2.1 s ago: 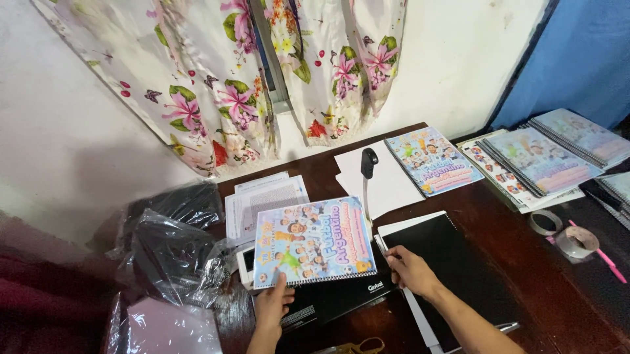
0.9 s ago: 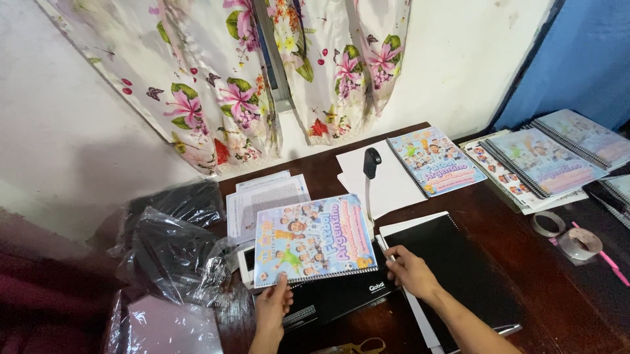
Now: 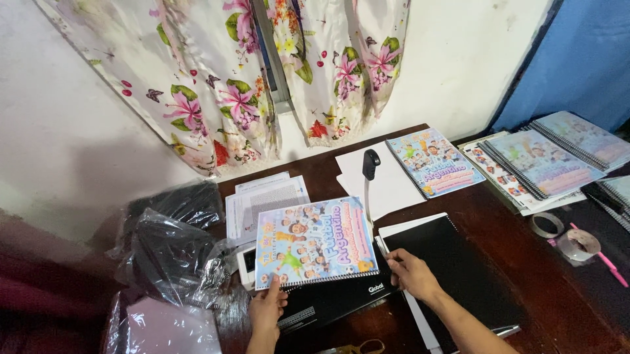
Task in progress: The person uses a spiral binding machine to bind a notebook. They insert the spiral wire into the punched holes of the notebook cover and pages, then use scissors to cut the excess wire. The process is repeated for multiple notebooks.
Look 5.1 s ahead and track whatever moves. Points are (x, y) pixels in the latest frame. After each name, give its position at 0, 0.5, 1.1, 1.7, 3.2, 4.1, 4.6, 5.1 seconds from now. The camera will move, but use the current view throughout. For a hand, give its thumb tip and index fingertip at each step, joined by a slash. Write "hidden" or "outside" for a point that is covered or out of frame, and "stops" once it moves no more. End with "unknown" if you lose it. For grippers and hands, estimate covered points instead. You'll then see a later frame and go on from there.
right hand: (388, 263)/(387, 260) (385, 268)/(388, 263) (383, 276)/(385, 263) (386, 266)/(385, 265) (389, 275)/(388, 263) (387, 277)/(386, 265) (386, 270)/(385, 265) (387, 268)/(385, 267)

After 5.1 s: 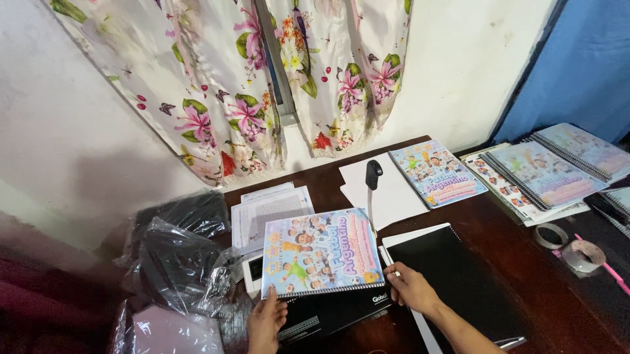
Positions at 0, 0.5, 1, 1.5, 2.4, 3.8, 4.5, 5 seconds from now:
right hand: (388, 277)/(386, 277) (385, 280)/(385, 281) (385, 292)/(385, 280) (388, 286)/(389, 275) (388, 282)/(390, 283) (393, 281)/(394, 281) (387, 288)/(389, 292) (386, 293)/(388, 315)

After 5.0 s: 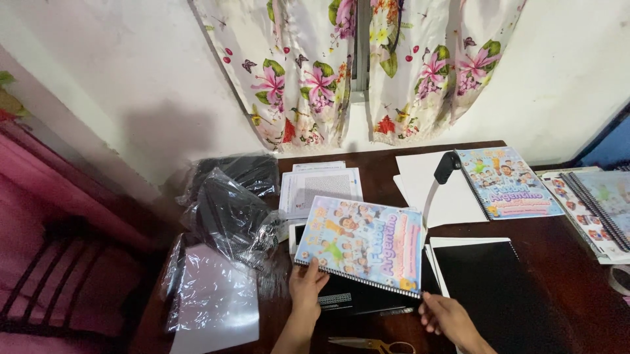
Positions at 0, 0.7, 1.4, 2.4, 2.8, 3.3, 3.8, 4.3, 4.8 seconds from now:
colorful Fútbol Argentino notebook: (361, 243) (409, 310) (411, 335) outside (393, 353) (381, 343) (378, 350) (382, 338) (384, 345)
black spiral binding coil: (358, 279) (379, 258) (398, 292) (386, 312) (375, 311) (365, 307) (364, 299) (363, 290) (367, 307)
left hand: (317, 261)/(316, 260) (383, 268)/(370, 256) (406, 297)/(389, 287) (403, 320)/(394, 308) (390, 315)/(383, 306) (377, 309)/(371, 302) (379, 316)/(376, 296) (371, 302)/(358, 281) (371, 310)/(362, 293)
right hand: (426, 293)/(423, 315) (409, 268)/(417, 259) (430, 315)/(440, 304) (413, 329)/(417, 308) (399, 326)/(404, 311) (390, 320)/(391, 310) (377, 343)/(389, 293) (393, 319)/(396, 307) (384, 328)/(390, 310)

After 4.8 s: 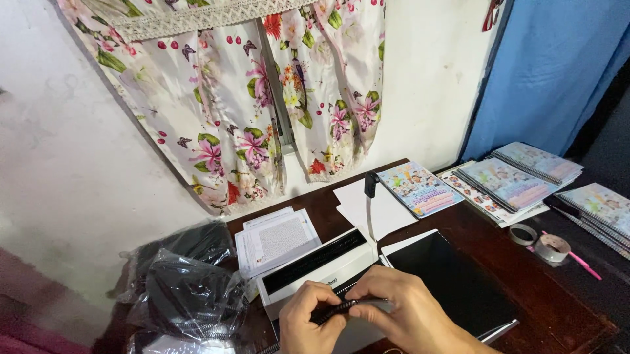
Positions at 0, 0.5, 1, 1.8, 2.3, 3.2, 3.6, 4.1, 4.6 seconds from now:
colorful Fútbol Argentino notebook: (360, 334) (357, 336) (356, 337) (347, 296) (328, 269) (331, 266) (333, 264) (335, 263) (347, 265)
black spiral binding coil: (338, 309) (336, 310) (334, 310) (278, 305) (289, 283) (293, 279) (295, 277) (298, 278) (310, 278)
gold-handled scissors: (369, 353) (369, 353) (369, 353) (369, 353) (369, 353) outside outside (349, 351) (339, 342)
left hand: (343, 314)/(331, 301) (341, 312)/(333, 301) (341, 313)/(332, 301) (278, 267)/(271, 259) (297, 321)/(289, 306) (309, 342)/(303, 308) (312, 340)/(306, 305) (319, 343)/(313, 303) (330, 351)/(323, 307)
right hand: (354, 316)/(354, 300) (357, 309)/(356, 296) (358, 313)/(354, 300) (397, 329)/(394, 282) (354, 287)/(352, 279) outside outside outside outside

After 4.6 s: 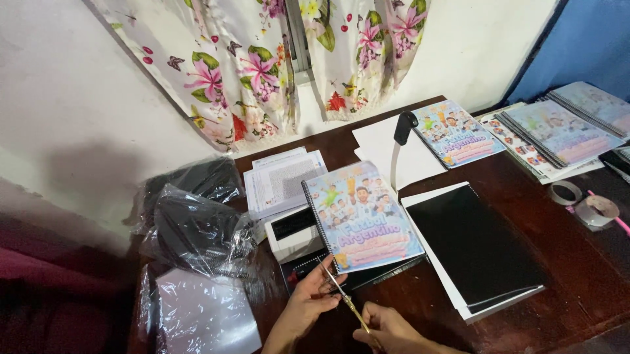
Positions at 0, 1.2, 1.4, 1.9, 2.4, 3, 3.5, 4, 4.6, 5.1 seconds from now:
colorful Fútbol Argentino notebook: (361, 216) (366, 226) (422, 222) (423, 207) (369, 263) (345, 284) (345, 291) (344, 298) (347, 292) (351, 305)
black spiral binding coil: (320, 227) (327, 243) (380, 224) (359, 201) (374, 232) (351, 255) (354, 259) (358, 264) (355, 259) (357, 271)
gold-handled scissors: (348, 300) (404, 317) (404, 317) (404, 317) (404, 317) hidden hidden hidden hidden hidden
left hand: (336, 301)/(332, 257) (310, 303)/(315, 269) (292, 234)/(289, 221) (349, 271)/(341, 240) (326, 246)/(324, 238) (332, 282)/(329, 266) (330, 283)/(331, 267) (328, 281)/(335, 267) (330, 275)/(331, 266) (336, 282)/(333, 275)
right hand: (354, 333)/(367, 329) (408, 246)/(409, 241) (482, 245)/(488, 239) (462, 266)/(460, 259) (409, 292)/(411, 286) (368, 264)/(361, 247) (376, 261)/(367, 247) (373, 269)/(366, 256) (376, 276)/(367, 237) (375, 287)/(374, 273)

